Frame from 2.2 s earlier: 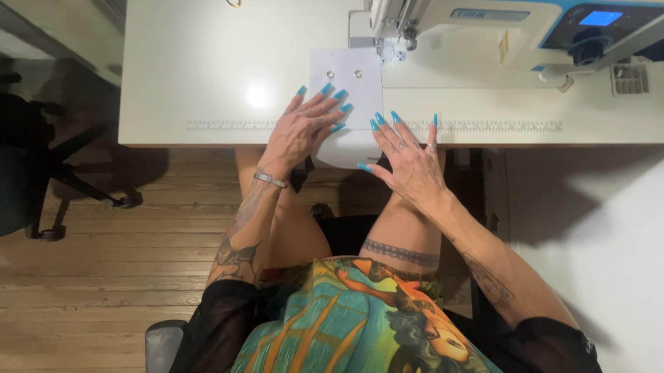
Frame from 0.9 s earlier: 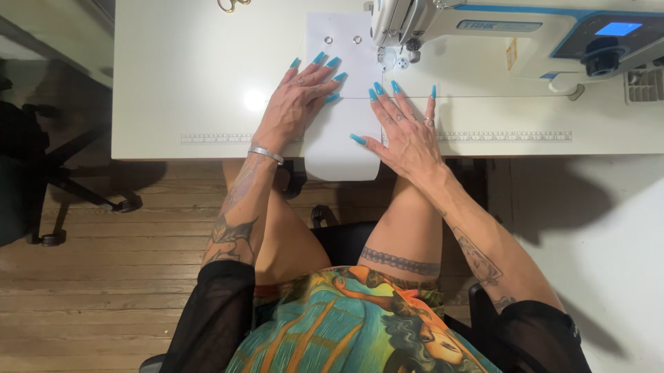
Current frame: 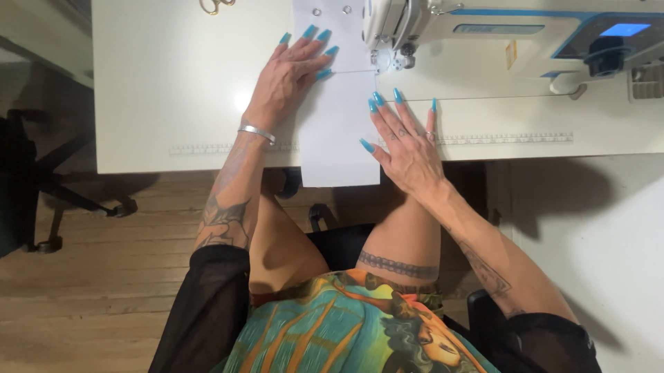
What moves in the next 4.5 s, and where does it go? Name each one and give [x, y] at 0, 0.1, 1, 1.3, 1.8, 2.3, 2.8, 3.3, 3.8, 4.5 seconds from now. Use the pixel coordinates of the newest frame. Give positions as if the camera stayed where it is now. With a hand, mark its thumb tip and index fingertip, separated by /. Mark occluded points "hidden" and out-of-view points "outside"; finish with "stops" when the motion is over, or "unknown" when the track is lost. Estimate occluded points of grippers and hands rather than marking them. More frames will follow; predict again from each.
white fabric strip with two eyelets: [338, 81] [339, 74] [332, 65] [335, 69] [335, 60] [337, 63] [338, 69] [327, 103] [300, 124] [273, 127]
left hand: [315, 72]/[332, 55] [317, 68]/[334, 49] [313, 57]/[332, 45] [316, 59]/[331, 48] [315, 56]/[333, 35] [323, 51]/[336, 21] [353, 70]/[354, 24] [340, 109]/[316, 70] [319, 143]/[293, 112] [252, 147]/[221, 129]
right hand: [368, 146]/[372, 110] [369, 145]/[372, 111] [518, 112]/[528, 91] [512, 114]/[529, 91] [509, 117]/[525, 93] [500, 127]/[522, 102] [523, 144]/[546, 115] [444, 158]/[445, 141] [389, 104]/[387, 106] [266, 38]/[264, 20]

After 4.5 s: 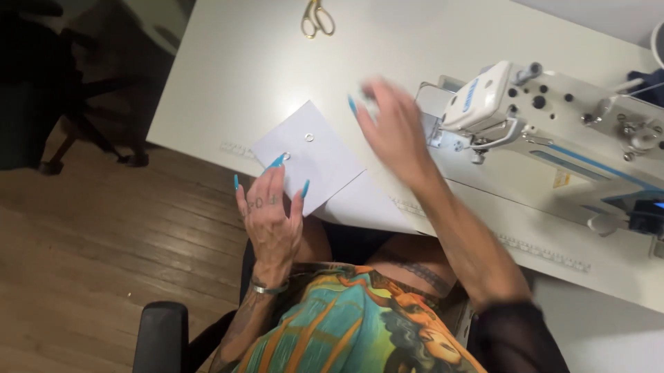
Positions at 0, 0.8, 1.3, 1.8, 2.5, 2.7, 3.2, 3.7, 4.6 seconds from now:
white fabric strip with two eyelets: [330, 181] [330, 193] [332, 202] [333, 200] [340, 196] [340, 196] [341, 196] [337, 195] [325, 204]
gold-handled scissors: [315, 5] [320, 70] [323, 84] [334, 127] [404, 211] [403, 209] [401, 209] [419, 224] [406, 231]
left hand: [305, 192]/[283, 166] [309, 212]/[307, 223] [320, 214]/[312, 239] [315, 226]/[313, 228] [317, 226]/[316, 227] [318, 225]/[317, 227] [321, 224]/[320, 227] [323, 214]/[321, 216] [332, 202]/[330, 206]
right hand: [358, 106]/[362, 90] [338, 103]/[354, 95] [339, 117]/[342, 104] [353, 155]/[365, 142] [409, 230]/[423, 240] [405, 229]/[418, 238] [407, 234]/[418, 236] [423, 253]/[433, 257] [405, 261]/[415, 262]

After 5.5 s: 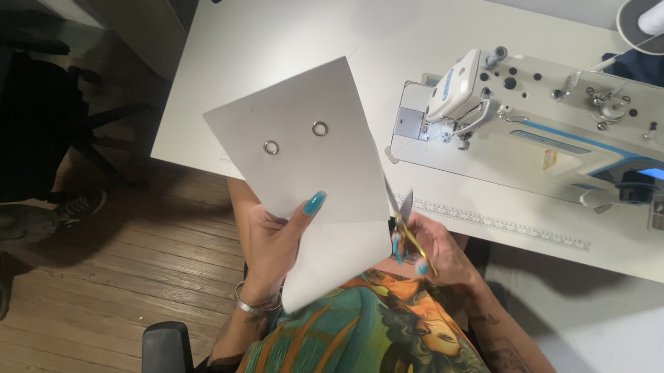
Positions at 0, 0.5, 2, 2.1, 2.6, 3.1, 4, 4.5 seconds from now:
white fabric strip with two eyelets: [316, 186] [327, 186] [318, 186] [319, 187] [321, 189] [326, 191] [330, 203] [317, 195]
gold-handled scissors: [402, 224] [398, 237] [389, 226] [388, 226] [390, 223] [395, 220] [396, 210] [465, 226]
left hand: [322, 199]/[323, 203] [314, 193]/[298, 232] [315, 197]/[280, 240] [315, 198]/[283, 240] [318, 202]/[278, 245] [321, 208]/[292, 246] [325, 223]/[312, 253] [297, 211]/[293, 215]
right hand: [415, 273]/[400, 245] [385, 278]/[384, 244] [379, 260]/[388, 255] [378, 258]/[390, 256] [378, 257]/[390, 256] [382, 250]/[396, 252] [383, 242]/[394, 243] [447, 257]/[453, 242]

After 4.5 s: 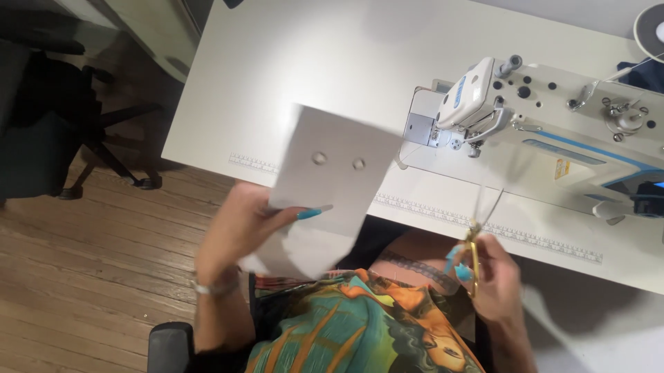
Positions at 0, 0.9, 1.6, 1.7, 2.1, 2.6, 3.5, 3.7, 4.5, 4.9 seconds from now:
white fabric strip with two eyelets: [324, 197] [280, 133] [286, 164] [294, 175] [305, 185] [303, 184] [221, 205] [214, 191] [443, 206] [446, 211]
gold-handled scissors: [473, 232] [530, 212] [524, 200] stops
left hand: [304, 213]/[300, 217] [323, 162]/[325, 128] [346, 186]/[340, 147] [352, 197]/[351, 161] [363, 210]/[368, 176] [313, 102]/[312, 86] [229, 209]/[222, 181] [218, 231]/[207, 200] [424, 242]/[430, 211] [419, 235]/[429, 207]
right hand: [454, 263]/[460, 248] [547, 238]/[556, 228] [554, 235]/[556, 231] [558, 220]/[551, 214] [378, 247]/[378, 207] [375, 258]/[377, 207] [351, 143]/[355, 108] [344, 98]/[338, 78] [466, 172]/[482, 152] [433, 198]/[443, 161]

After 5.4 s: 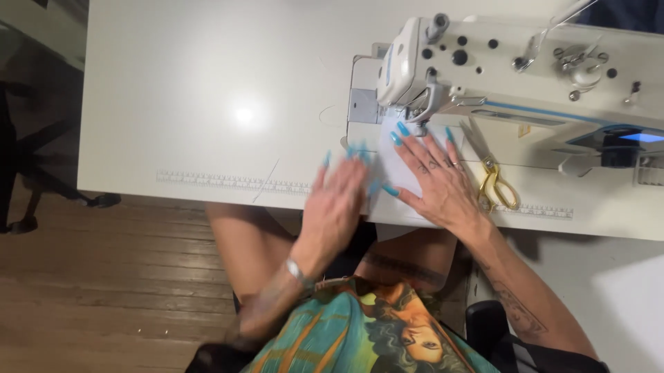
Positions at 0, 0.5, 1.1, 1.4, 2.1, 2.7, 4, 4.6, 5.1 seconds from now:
white fabric strip with two eyelets: [407, 195] [412, 207] [404, 199] [404, 200] [376, 219] [325, 231] [310, 138] [345, 103] [347, 107]
left hand: [365, 190]/[371, 161] [305, 133]/[289, 95] [368, 190]/[375, 163] [373, 192]/[376, 162] [365, 242]/[361, 222] [351, 221]/[353, 191] [317, 122]/[314, 87] [349, 168]/[359, 132] [359, 183]/[366, 143]
right hand: [389, 191]/[394, 143] [395, 218]/[389, 173] [389, 187]/[392, 138] [388, 184]/[391, 136] [377, 209]/[379, 173] [371, 225]/[367, 197] [375, 229]/[384, 176] [363, 245]/[375, 193] [349, 258]/[365, 201]

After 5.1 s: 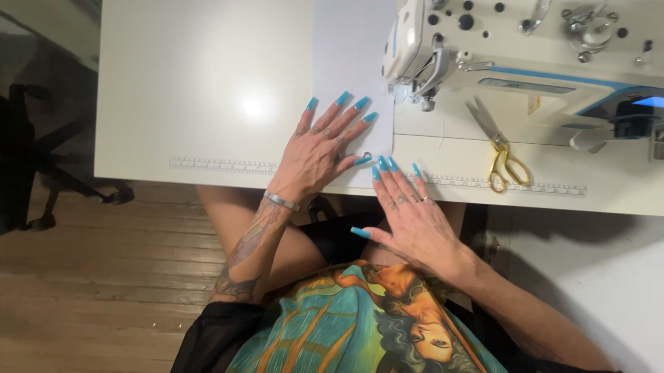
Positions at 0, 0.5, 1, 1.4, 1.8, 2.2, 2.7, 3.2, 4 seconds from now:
white fabric strip with two eyelets: [353, 81] [350, 77] [349, 75] [350, 73] [349, 74] [349, 73] [348, 77] [348, 117] [343, 123]
left hand: [367, 157]/[373, 117] [364, 152]/[370, 113] [363, 152]/[369, 113] [362, 152]/[369, 112] [363, 153]/[369, 113] [363, 153]/[369, 113] [374, 167]/[386, 133] [364, 196]/[385, 176] [351, 209]/[367, 189]
right hand: [359, 233]/[373, 177] [357, 230]/[371, 172] [360, 228]/[372, 172] [358, 227]/[372, 173] [358, 227]/[371, 173] [358, 229]/[370, 174] [438, 197]/[444, 163] [443, 199]/[454, 169] [383, 222]/[369, 207]

